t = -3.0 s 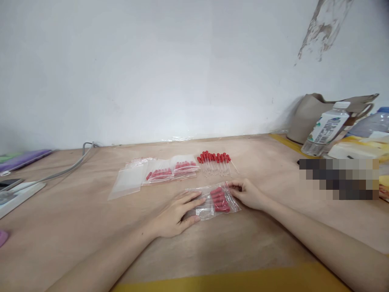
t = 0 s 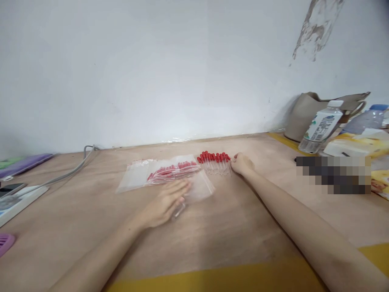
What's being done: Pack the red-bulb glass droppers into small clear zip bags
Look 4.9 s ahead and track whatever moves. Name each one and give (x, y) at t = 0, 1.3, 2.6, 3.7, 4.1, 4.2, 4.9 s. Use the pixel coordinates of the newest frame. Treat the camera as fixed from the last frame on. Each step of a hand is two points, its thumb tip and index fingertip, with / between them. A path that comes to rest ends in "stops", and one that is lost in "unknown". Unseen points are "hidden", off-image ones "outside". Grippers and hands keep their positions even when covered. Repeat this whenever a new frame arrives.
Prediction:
clear zip bag: (193, 191) (204, 196) stops
red-bulb glass dropper: (233, 164) (228, 184) (213, 202) (207, 207) stops
red-bulb glass dropper: hidden hidden hidden (228, 162) (228, 161) (230, 160) (235, 183)
left hand: (181, 198)/(191, 183) (199, 221)/(208, 202) (197, 213)/(204, 196) (197, 213)/(200, 204) unknown
right hand: (230, 161)/(235, 158) (235, 178)/(235, 177) (224, 198)/(223, 202) (227, 156)/(229, 157) (224, 150)/(224, 153) (227, 148)/(227, 151) (241, 170)/(243, 168)

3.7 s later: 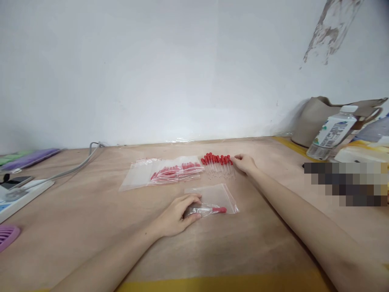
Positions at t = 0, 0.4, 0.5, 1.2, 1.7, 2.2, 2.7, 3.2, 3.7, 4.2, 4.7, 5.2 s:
red-bulb glass dropper: (232, 165) (232, 163) (234, 162) (240, 187) (226, 195) (222, 200) (218, 198) (213, 201) (210, 204) stops
red-bulb glass dropper: hidden hidden hidden (234, 167) (234, 167) (234, 167) (234, 167) (234, 167) (234, 167) (241, 167) (234, 183) (220, 198)
right hand: (231, 159)/(233, 159) (229, 152)/(229, 155) (232, 151)/(231, 154) (247, 173)/(248, 171) (237, 197)/(237, 194) (234, 202)/(232, 198) (229, 200)/(226, 198) (224, 200)/(228, 202) (235, 172)/(239, 170) (238, 165)/(240, 157) (237, 177)/(242, 175) (232, 197)/(229, 194)

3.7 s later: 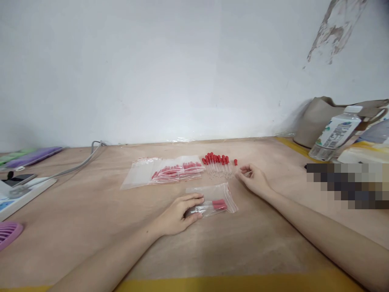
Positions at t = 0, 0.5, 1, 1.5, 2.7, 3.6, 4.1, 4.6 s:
red-bulb glass dropper: (236, 167) (242, 167) (235, 183) (221, 198) (210, 199) stops
red-bulb glass dropper: hidden hidden hidden hidden (229, 164) (229, 165) (231, 166) (246, 171)
right hand: (236, 172)/(240, 170) (238, 165)/(241, 157) (238, 177)/(243, 175) (233, 197)/(230, 194) (228, 190)/(234, 197) (229, 160)/(233, 158) (231, 162)/(234, 161) (246, 165)/(246, 168)

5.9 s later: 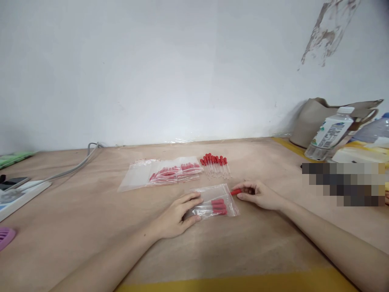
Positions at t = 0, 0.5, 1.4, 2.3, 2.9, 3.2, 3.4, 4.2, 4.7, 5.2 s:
clear zip bag: (211, 201) (211, 201) (211, 202) (211, 202) (211, 201) (211, 202) (211, 202) (212, 203) (248, 158) (234, 165)
red-bulb glass dropper: (228, 194) (212, 198) (210, 199) (210, 199) (210, 200) (209, 200) (209, 198) hidden hidden hidden
red-bulb glass dropper: hidden (227, 165) (232, 165) (238, 178) (226, 191) (215, 194) (212, 193) hidden hidden hidden
left hand: (199, 217)/(206, 200) (199, 218)/(206, 199) (200, 218)/(206, 201) (199, 218)/(206, 197) (199, 217)/(205, 195) (199, 217)/(205, 196) (200, 217)/(205, 196) (199, 218)/(206, 196) (174, 183)/(174, 178) (143, 180)/(142, 181)
right hand: (238, 196)/(233, 191) (224, 194)/(226, 194) (231, 163)/(234, 159) (237, 174)/(244, 167) (233, 192)/(232, 189) (227, 190)/(227, 190) (224, 189)/(227, 192) (223, 197)/(222, 197) (256, 158)/(258, 158) (238, 172)/(237, 172)

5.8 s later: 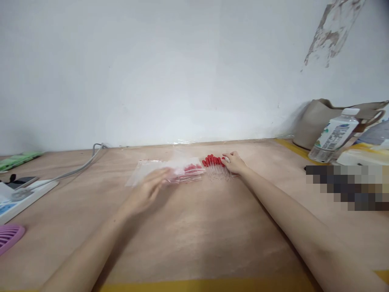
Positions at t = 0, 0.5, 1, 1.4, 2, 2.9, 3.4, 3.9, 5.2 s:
clear zip bag: (170, 168) (211, 205) (212, 206) stops
red-bulb glass dropper: (227, 163) (231, 156) (236, 184) (231, 202) (219, 209) (217, 212) stops
red-bulb glass dropper: hidden hidden hidden hidden (226, 169) (227, 168) (228, 168) (239, 175) (236, 192)
left hand: (164, 182)/(171, 172) (197, 223)/(208, 208) (199, 222)/(208, 202) (200, 222)/(209, 201) (201, 224)/(208, 202) (201, 223)/(210, 211) (202, 223)/(211, 210) (201, 223)/(211, 211) (203, 224)/(210, 205)
right hand: (222, 159)/(222, 156) (228, 150)/(229, 149) (242, 177)/(245, 176) (241, 205)/(243, 197) (230, 207)/(228, 209) (229, 165)/(229, 167) (225, 167)/(229, 169) (237, 169)/(240, 166) (244, 184)/(242, 182)

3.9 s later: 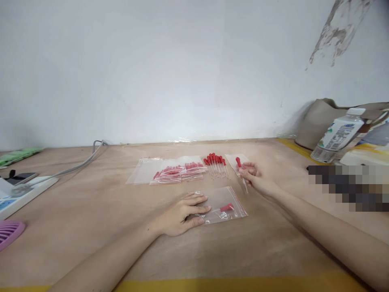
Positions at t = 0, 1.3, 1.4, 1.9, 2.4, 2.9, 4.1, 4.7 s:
red-bulb glass dropper: (242, 174) (238, 191) (236, 195) (223, 206) (220, 208) stops
red-bulb glass dropper: hidden hidden hidden hidden (226, 166) (226, 165) (236, 198) (220, 205)
left hand: (203, 222)/(213, 209) (205, 223)/(212, 203) (205, 223)/(213, 203) (205, 223)/(213, 201) (204, 222)/(214, 208) (203, 220)/(212, 207) (205, 222)/(214, 204) (205, 222)/(214, 204)
right hand: (240, 168)/(242, 165) (247, 183)/(244, 181) (246, 189)/(242, 187) (233, 202)/(236, 204) (234, 179)/(236, 181) (223, 166)/(224, 159) (246, 195)/(244, 194) (232, 198)/(235, 205)

